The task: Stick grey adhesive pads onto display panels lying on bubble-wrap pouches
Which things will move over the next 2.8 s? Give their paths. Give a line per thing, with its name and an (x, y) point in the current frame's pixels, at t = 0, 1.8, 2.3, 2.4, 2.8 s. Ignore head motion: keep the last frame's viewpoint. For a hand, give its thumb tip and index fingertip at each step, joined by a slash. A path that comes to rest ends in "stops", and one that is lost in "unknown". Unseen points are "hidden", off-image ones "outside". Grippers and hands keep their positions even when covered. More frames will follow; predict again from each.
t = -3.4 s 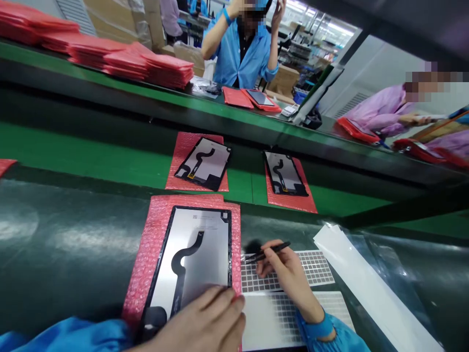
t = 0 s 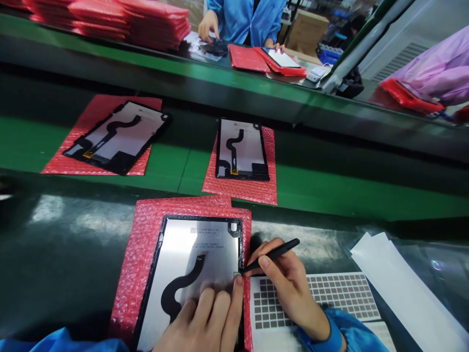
black tweezers: (271, 255) (322, 307) (295, 295) (295, 294) (293, 291)
display panel with flex cable: (241, 150) (184, 278) hidden hidden hidden
red bubble-wrap pouch: (241, 162) (171, 351) hidden hidden hidden
left hand: (234, 323)/(237, 279) (125, 316)/(123, 230) unknown
right hand: (260, 256)/(256, 258) (311, 308)/(299, 295) (278, 294)/(274, 290) (278, 293)/(274, 290) (278, 290)/(275, 288)

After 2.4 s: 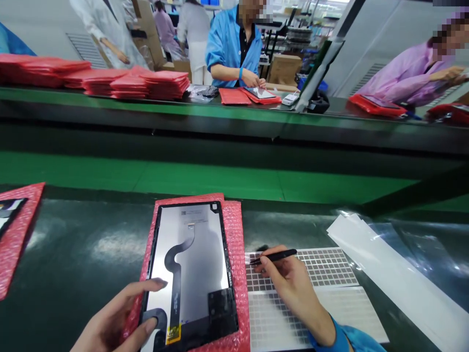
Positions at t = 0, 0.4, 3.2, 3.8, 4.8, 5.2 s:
black tweezers: (275, 257) (272, 254) (246, 217) (245, 218) outside outside
right hand: (260, 255)/(261, 259) (259, 252)/(261, 257) (237, 217)/(236, 224) (236, 218)/(235, 224) (345, 349)/outside outside

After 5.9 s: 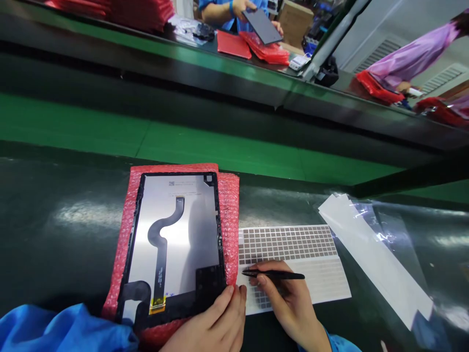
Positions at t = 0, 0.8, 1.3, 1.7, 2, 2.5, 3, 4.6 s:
black tweezers: (274, 275) (276, 268) (297, 230) (222, 202) (200, 200) (197, 204) (198, 205) (313, 222)
display panel with flex cable: (175, 246) (175, 246) (187, 246) (199, 239) (200, 232) (200, 232) (200, 232) (180, 259)
red bubble-wrap pouch: (172, 249) (172, 249) (182, 245) (195, 236) (196, 230) (196, 230) (196, 230) (187, 251)
grey adhesive pad: hidden (242, 274) (252, 239) (178, 220) (162, 218) (159, 220) (160, 221) hidden
left hand: (237, 331)/(245, 306) (244, 327)/(247, 309) (155, 218)/(140, 178) (171, 237)/(154, 197) (169, 247)/(157, 207) (161, 242)/(158, 204) (163, 243)/(154, 218) (138, 233)/(134, 252)
right hand: (259, 276)/(256, 267) (263, 268)/(260, 267) (280, 229)/(279, 228) (203, 202)/(207, 204) (181, 200)/(190, 203) (177, 203)/(183, 211) (179, 206)/(183, 213) (296, 213)/(292, 215)

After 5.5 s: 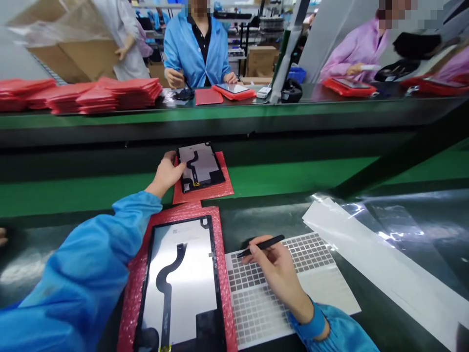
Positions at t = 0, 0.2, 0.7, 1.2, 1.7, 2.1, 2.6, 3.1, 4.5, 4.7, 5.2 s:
black tweezers: (262, 245) (259, 264) (255, 262) (253, 258) (254, 256) (254, 258) (255, 257) (261, 284) (240, 251) (181, 237) (172, 232)
display panel with flex cable: (200, 166) (134, 168) stops
red bubble-wrap pouch: (202, 176) (88, 180) stops
grey adhesive pad: hidden hidden hidden hidden hidden hidden hidden hidden (209, 269) (152, 256) (149, 252)
left hand: (189, 159)/(184, 152) (195, 213)/(201, 210) (231, 336)/(238, 305) (238, 328)/(237, 304) (241, 327)/(239, 306) (237, 324)/(239, 298) outside/(237, 292) outside/(239, 335) unknown
right hand: (249, 244)/(250, 245) (244, 265)/(246, 268) (242, 262)/(241, 263) (239, 259)/(240, 261) (240, 256)/(243, 258) (239, 258)/(241, 259) (241, 257)/(244, 257) (247, 285)/(245, 284) (225, 253)/(229, 254) (167, 242)/(174, 241) (159, 236)/(168, 238)

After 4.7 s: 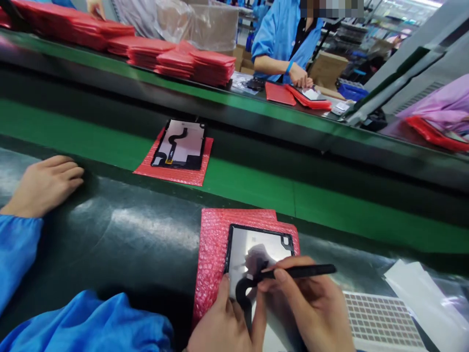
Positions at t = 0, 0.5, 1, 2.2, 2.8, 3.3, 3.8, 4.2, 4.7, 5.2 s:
black tweezers: (296, 272) (264, 250) (263, 250) (267, 248) (353, 313) outside (346, 301) (337, 305) (348, 298) (323, 273)
display panel with flex cable: (256, 293) (256, 293) (256, 293) (256, 293) (259, 336) (281, 237) (289, 178) (283, 178) stops
red bubble-wrap pouch: (253, 290) (253, 290) (253, 290) (253, 290) (254, 336) (271, 248) (285, 181) stops
grey adhesive pad: (251, 277) (230, 260) (229, 260) hidden hidden hidden hidden hidden hidden hidden
grey adhesive pad: hidden hidden hidden hidden hidden hidden hidden hidden (305, 301) (284, 288)
left hand: (219, 323)/(218, 268) (88, 213)/(101, 199) (85, 194)/(95, 192) (249, 327)/(249, 302) (220, 282)/(207, 292) (262, 212)/(244, 192) (274, 173)/(269, 164) (288, 350)/(291, 325) (281, 343)/(283, 296) (296, 350)/(284, 298)
right hand: (278, 271)/(277, 269) (248, 249)/(251, 252) (248, 249)/(251, 252) (255, 245)/(254, 249) unknown

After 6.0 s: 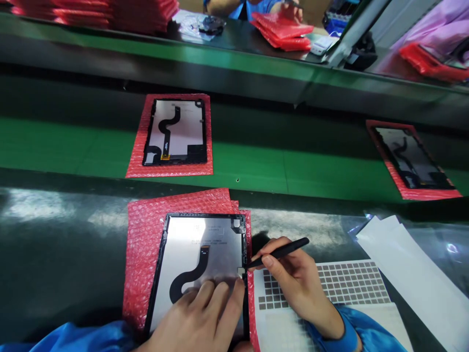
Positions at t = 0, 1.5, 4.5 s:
black tweezers: (278, 253) outside (200, 240)
grey adhesive pad: hidden (265, 344) (162, 253)
left hand: (246, 331)/(240, 283) outside (203, 305)/(223, 291)
right hand: (263, 256)/(262, 255) (289, 347)/(286, 335) (180, 243)/(184, 244)

